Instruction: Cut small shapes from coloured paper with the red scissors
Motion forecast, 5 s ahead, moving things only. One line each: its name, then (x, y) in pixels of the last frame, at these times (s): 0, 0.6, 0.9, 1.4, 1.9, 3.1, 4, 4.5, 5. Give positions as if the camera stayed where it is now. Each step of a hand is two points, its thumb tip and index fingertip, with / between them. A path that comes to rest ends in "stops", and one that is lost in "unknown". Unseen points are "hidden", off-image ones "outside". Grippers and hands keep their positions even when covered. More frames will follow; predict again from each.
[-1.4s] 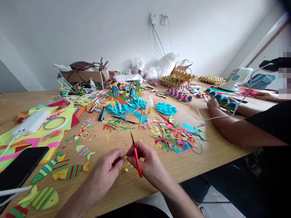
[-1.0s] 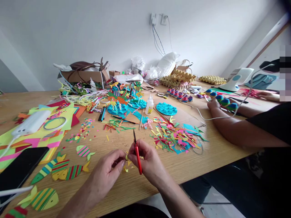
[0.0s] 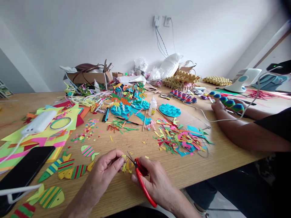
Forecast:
red-handled scissors: (140, 176) (138, 173) (138, 174) (138, 174) (139, 174) (139, 159) (140, 155) (136, 157) (136, 172)
small yellow paper piece: (124, 157) (126, 155) (125, 155) (125, 156) (125, 158) (129, 161) (127, 159) (128, 160) (124, 154)
left hand: (124, 158)/(123, 169) (126, 157)/(124, 168) (125, 158)/(124, 168) (124, 159)/(123, 169) (123, 158)/(123, 167) (127, 161)/(127, 167) (126, 159)/(125, 167) (128, 161)/(128, 168) (123, 155)/(123, 161)
right hand: (130, 175)/(141, 177) (126, 173)/(141, 178) (126, 173)/(141, 176) (127, 174)/(143, 178) (127, 175)/(144, 179) (133, 163)/(133, 161) (135, 157)/(135, 158) (131, 160)/(132, 160) (129, 173)/(139, 176)

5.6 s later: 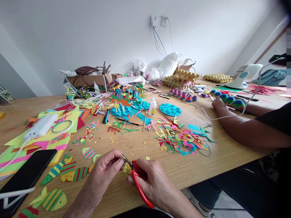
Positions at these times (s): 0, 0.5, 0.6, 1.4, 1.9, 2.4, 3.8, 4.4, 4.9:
red-handled scissors: (137, 175) (138, 175) (138, 175) (140, 176) (146, 172) (152, 168) (170, 148) (146, 157) (145, 156)
small yellow paper piece: (124, 157) (123, 158) (123, 158) (121, 161) (104, 149) hidden hidden hidden hidden
left hand: (123, 159)/(125, 165) (124, 160)/(125, 166) (123, 160)/(124, 167) (121, 160)/(122, 166) (102, 149)/(100, 155) (80, 137)/(78, 141) (131, 169)/(137, 177) (134, 156)/(137, 163) (133, 159)/(138, 163)
right hand: (127, 176)/(141, 181) (127, 177)/(142, 179) (128, 177)/(143, 180) (129, 178)/(145, 181) (141, 174)/(148, 175) (149, 168)/(152, 173) (171, 148)/(170, 150) (149, 158)/(147, 157) (150, 158)/(146, 156)

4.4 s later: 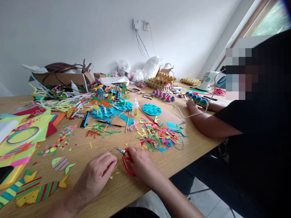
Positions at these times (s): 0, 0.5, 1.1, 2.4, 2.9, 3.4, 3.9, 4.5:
red-handled scissors: (127, 158) (126, 158) (122, 156) (125, 152) (122, 154) (124, 163) (121, 172) (120, 173)
small yellow paper square: hidden hidden (116, 156) (113, 153) (112, 158) (108, 156) stops
left hand: (113, 160)/(116, 166) (111, 163)/(117, 167) (117, 155)/(117, 161) (113, 156)/(113, 161) (110, 160)/(112, 166) (109, 156)/(109, 163) (105, 157)/(106, 166) (107, 159)/(106, 167)
right hand: (130, 158)/(128, 158) (131, 159)/(128, 158) (122, 158)/(120, 159) (114, 153)/(118, 153) (115, 157)/(117, 156) (113, 160)/(119, 164) (109, 173)/(123, 175) (109, 174)/(125, 176)

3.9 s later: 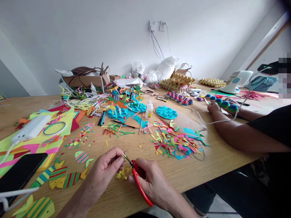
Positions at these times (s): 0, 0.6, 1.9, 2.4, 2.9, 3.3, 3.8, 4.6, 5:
red-handled scissors: (137, 175) (137, 175) (136, 176) (136, 176) (137, 172) (129, 160) (133, 157) (134, 157) (131, 175)
small yellow paper square: (125, 156) (124, 156) (122, 158) (122, 159) (120, 159) (123, 162) (123, 161) (122, 159) (118, 156)
left hand: (123, 158)/(123, 166) (124, 159)/(123, 167) (122, 159)/(122, 166) (121, 160)/(121, 167) (120, 160)/(119, 167) (121, 164)/(122, 170) (121, 163)/(126, 166) (123, 159)/(121, 168) (118, 158)/(119, 165)
right hand: (126, 174)/(139, 178) (125, 175)/(141, 179) (125, 176)/(139, 181) (124, 176)/(139, 182) (127, 176)/(139, 178) (126, 162)/(128, 164) (126, 160)/(129, 161) (125, 159)/(129, 161) (121, 176)/(133, 178)

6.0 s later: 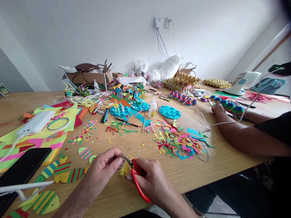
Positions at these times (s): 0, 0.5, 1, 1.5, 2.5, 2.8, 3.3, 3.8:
red-handled scissors: (136, 173) (137, 174) (137, 173) (146, 176) (146, 175) (157, 166) (169, 130) (166, 129)
left hand: (122, 157)/(123, 164) (120, 157)/(121, 163) (117, 157)/(114, 166) (79, 134)/(76, 139) (116, 162)/(133, 160) (115, 161)/(120, 170) unknown
right hand: (125, 173)/(141, 178) (126, 173)/(142, 179) (128, 174)/(140, 179) (142, 174)/(146, 178) (149, 172)/(148, 172) (160, 166)/(157, 165) (169, 133)/(170, 132) (166, 132)/(167, 129)

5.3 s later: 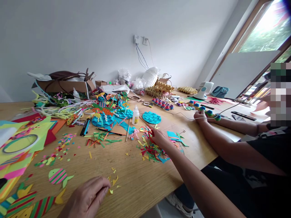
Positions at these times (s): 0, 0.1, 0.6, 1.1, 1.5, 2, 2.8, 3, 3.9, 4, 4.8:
red-handled scissors: hidden (149, 134) (150, 130) (130, 159) (129, 163) (137, 161) (139, 160) (145, 163) (146, 190) stops
long yellow paper strip: hidden hidden hidden hidden (123, 161) (120, 162) (123, 167) (121, 159) (132, 163) (132, 163) (135, 165)
left hand: (108, 185)/(110, 195) (108, 186)/(110, 196) (109, 173)/(112, 174) (130, 159)/(127, 161) (127, 159)/(125, 161) (116, 162)/(115, 164) (117, 170)/(116, 175) (115, 166)/(113, 169) (127, 170)/(124, 173) (128, 170)/(124, 173) (129, 173)/(125, 177)

